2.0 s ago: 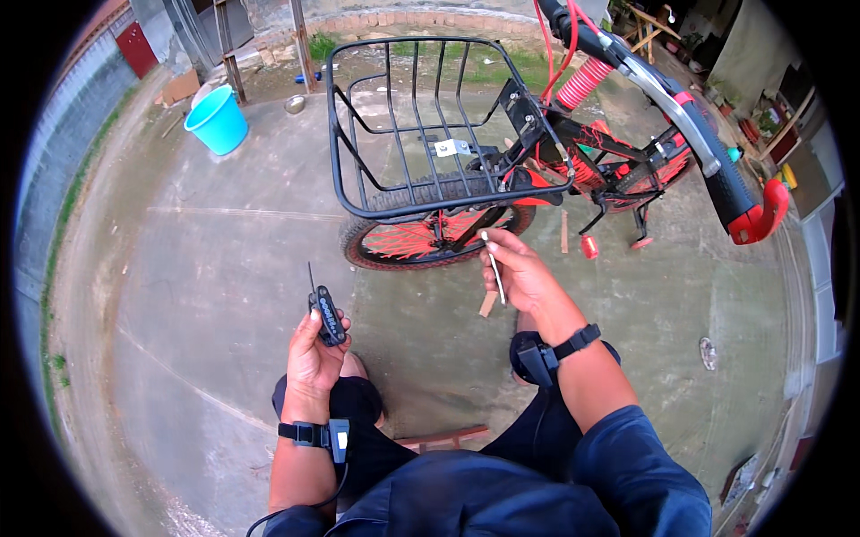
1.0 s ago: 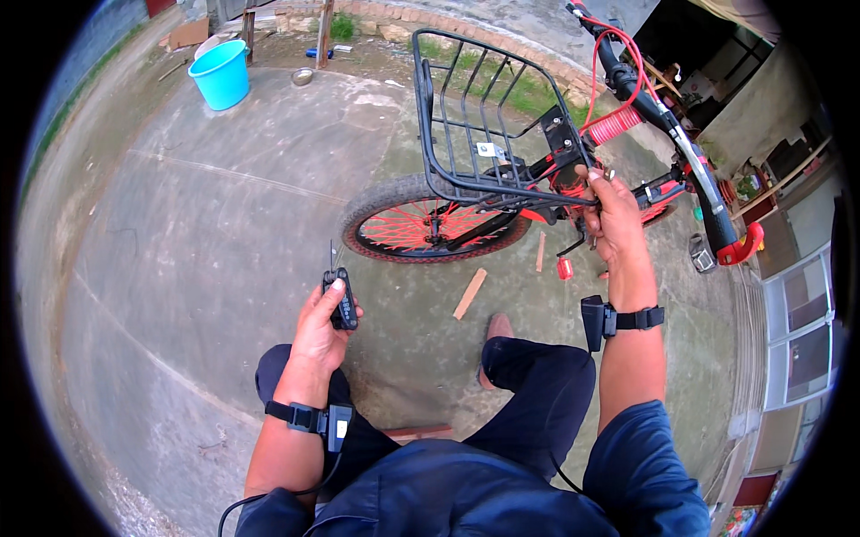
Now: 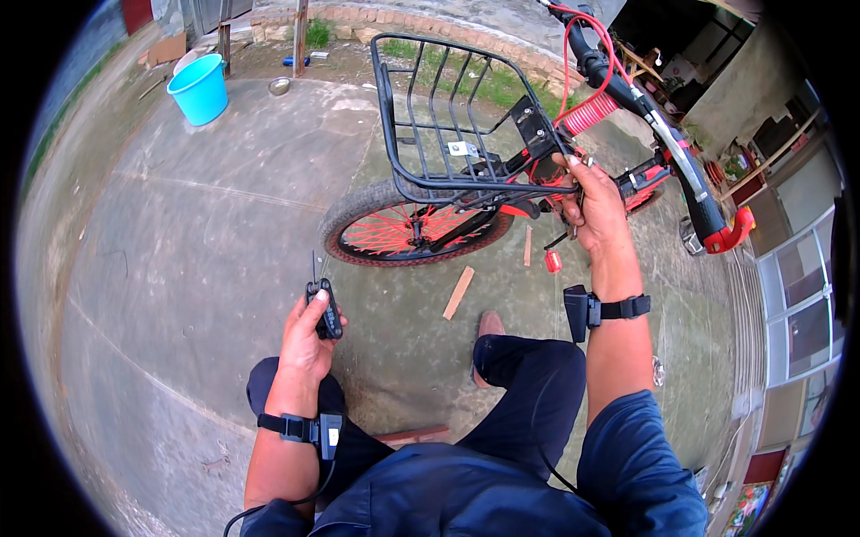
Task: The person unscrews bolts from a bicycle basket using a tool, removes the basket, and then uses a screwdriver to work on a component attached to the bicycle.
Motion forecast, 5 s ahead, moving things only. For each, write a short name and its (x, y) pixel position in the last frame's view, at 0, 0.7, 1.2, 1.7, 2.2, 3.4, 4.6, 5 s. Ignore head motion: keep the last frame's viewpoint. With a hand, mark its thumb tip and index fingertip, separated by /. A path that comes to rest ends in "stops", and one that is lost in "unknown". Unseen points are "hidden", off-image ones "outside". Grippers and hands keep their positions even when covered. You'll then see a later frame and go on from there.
black folding multi-tool: (325, 309) (325, 312) (320, 319) (345, 347) (382, 345) (373, 350) (379, 368) (371, 369)
small silver wrench: (579, 196) (578, 208) (542, 242) (530, 242) (531, 220) (535, 216) (529, 241) (538, 225)
left hand: (320, 292)/(325, 296) (319, 293)/(324, 297) (324, 304)/(319, 306) (342, 326)/(354, 335) (377, 326)/(390, 341) (371, 333)/(386, 340) (371, 347)/(386, 360) (361, 347)/(375, 358)
right hand: (575, 159)/(557, 162) (585, 168)/(560, 170) (546, 212)/(535, 206) (538, 213)/(528, 205) (528, 205)/(519, 197) (534, 202)/(523, 193) (536, 211)/(527, 207) (554, 192)/(534, 187)

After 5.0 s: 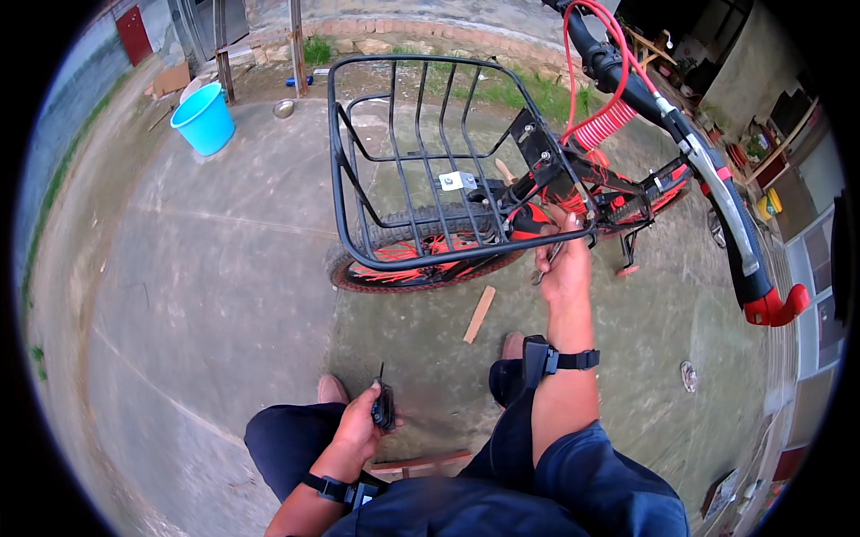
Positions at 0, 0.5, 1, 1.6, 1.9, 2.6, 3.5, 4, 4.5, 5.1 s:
black folding multi-tool: (383, 407) (252, 344) (419, 211) (498, 175) (513, 176) (497, 166) (520, 183) (512, 160) (466, 150) hidden
small silver wrench: (554, 252) (562, 205) (535, 189) (526, 164) (526, 164) hidden hidden (539, 202) stops
red and black bicycle with wire basket: (575, 168) (578, 171) (590, 186) (611, 190) (625, 198) (615, 202) (615, 204) (622, 205) (619, 202) (618, 199)
left hand: (372, 386)/(387, 396) (237, 333)/(256, 319) (463, 198)/(424, 193) (535, 162)/(503, 180) (545, 166)/(513, 186) (519, 159)/(488, 167) (551, 169)/(517, 174) (506, 161)/(491, 167) (506, 135)/(502, 155) (455, 148)/(487, 116)
right hand: (569, 215)/(548, 208) (568, 184)/(549, 170) (543, 178)/(530, 163) (540, 168)/(524, 149) (535, 169)/(525, 152) (537, 172)/(521, 160) (533, 174)/(521, 156) (535, 175)/(525, 154) (538, 173)/(524, 149) (545, 174)/(528, 148)

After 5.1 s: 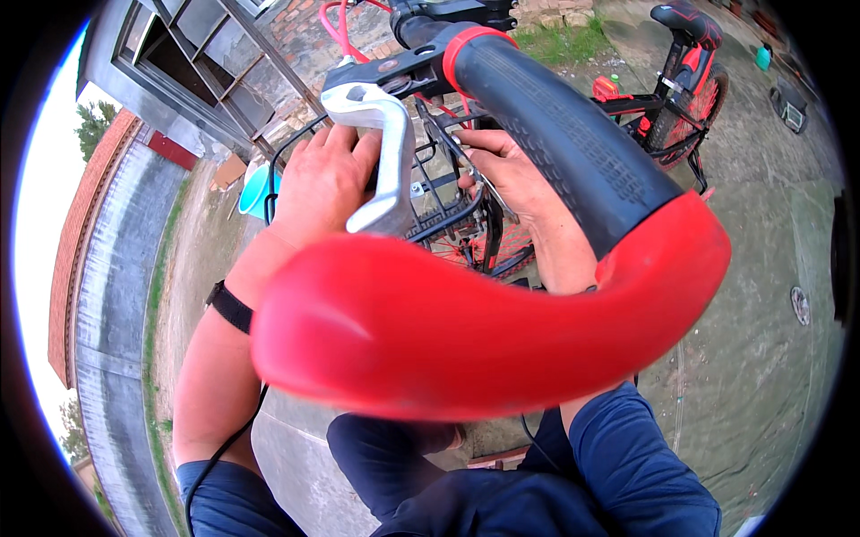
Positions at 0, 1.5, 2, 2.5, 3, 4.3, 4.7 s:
black folding multi-tool: hidden (362, 171) (363, 189) hidden hidden (376, 183) (378, 184)
small silver wrench: (488, 185) (489, 185) (471, 172) (452, 158) (451, 153) hidden hidden
red and black bicycle with wire basket: (578, 134) (581, 134) (560, 135) stops
left hand: (369, 179)/(378, 139) (400, 204)/(375, 174) (374, 164)/(379, 161) (382, 210)/(383, 162) (379, 211)/(377, 157) (390, 176)/(380, 166) (392, 173)/(377, 159)

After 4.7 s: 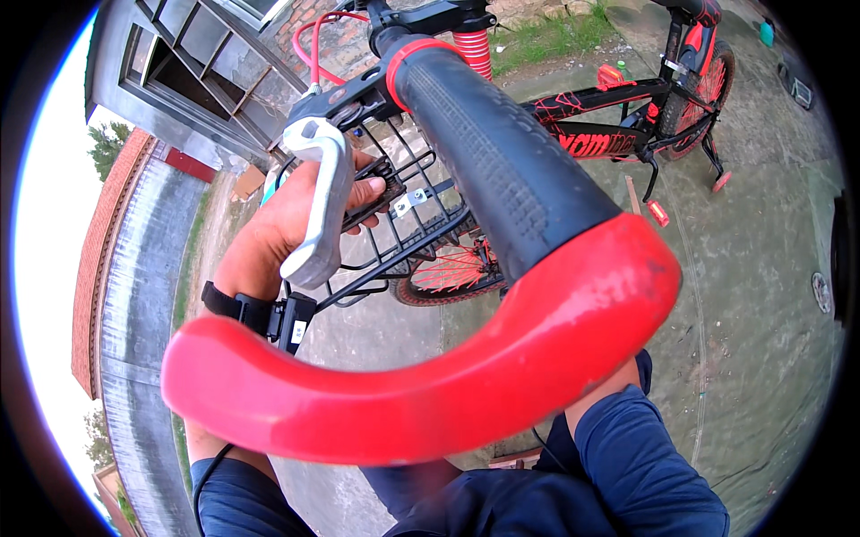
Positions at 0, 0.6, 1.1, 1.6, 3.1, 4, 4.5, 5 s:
black folding multi-tool: (372, 196) (367, 194) (372, 195) (369, 196) (388, 177) (378, 178) (383, 175) (384, 175)
red and black bicycle with wire basket: (548, 132) (546, 134) (548, 133) (547, 133) (507, 127) (504, 127) (500, 124) (530, 127)
left hand: (383, 185)/(372, 171) (376, 173)/(372, 171) (378, 175)/(377, 178) (377, 176)/(373, 173) (392, 203)/(375, 165) (388, 197)/(380, 174) (392, 192)/(387, 176) (392, 210)/(380, 169)

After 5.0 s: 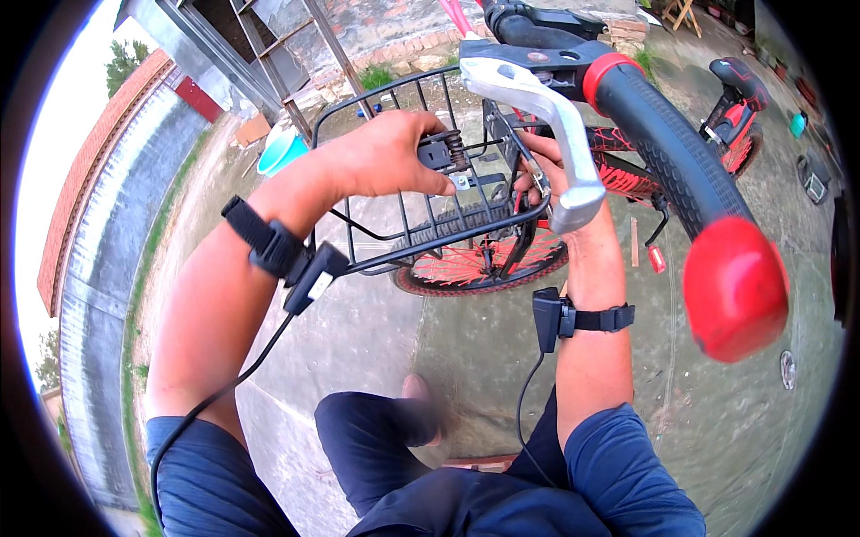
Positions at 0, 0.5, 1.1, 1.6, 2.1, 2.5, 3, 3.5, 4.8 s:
small silver wrench: (535, 175) (523, 172) (526, 168) (526, 169) (515, 165) (524, 177) (534, 192) (544, 206) (531, 195)
red and black bicycle with wire basket: (591, 150) (585, 149) (588, 149) (588, 150) (581, 149) (581, 145) (573, 147) (586, 147) (583, 150)
left hand: (441, 189)/(435, 145) (434, 172)/(434, 132) (450, 171)/(433, 152) (452, 176)/(434, 154) (458, 172)/(450, 145) (443, 171)/(434, 151) (439, 177)/(434, 138) (444, 182)/(433, 147) (439, 164)/(432, 145)

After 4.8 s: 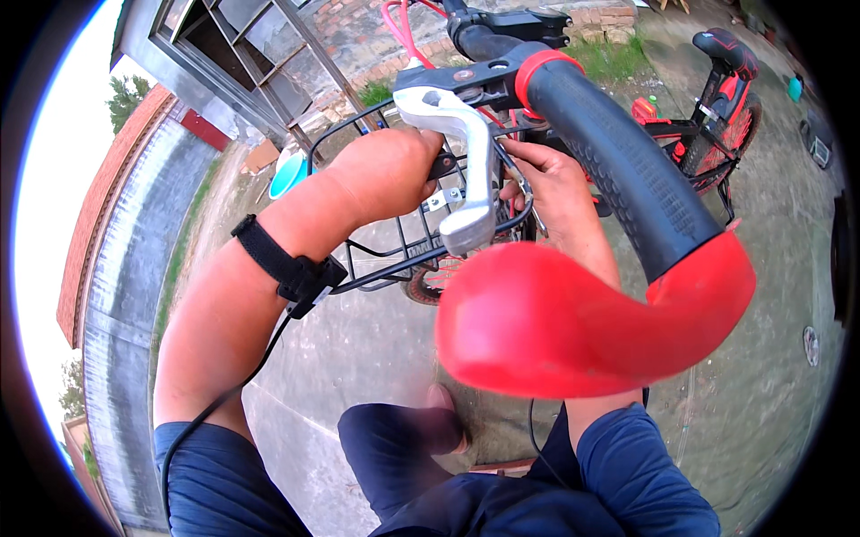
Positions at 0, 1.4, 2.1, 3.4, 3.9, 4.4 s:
black folding multi-tool: (441, 165) (416, 185) (430, 182) (310, 399) (318, 402) (344, 397)
small silver wrench: (527, 199) (523, 200) hidden hidden (760, 375) (590, 251)
red and black bicycle with wire basket: (571, 148) (594, 153) (588, 152) (509, 211) stops
left hand: (428, 181)/(420, 163) (451, 185)/(441, 179) (430, 216)/(415, 178) (314, 391)/(312, 369) (321, 388)/(322, 376) (343, 383)/(347, 377)

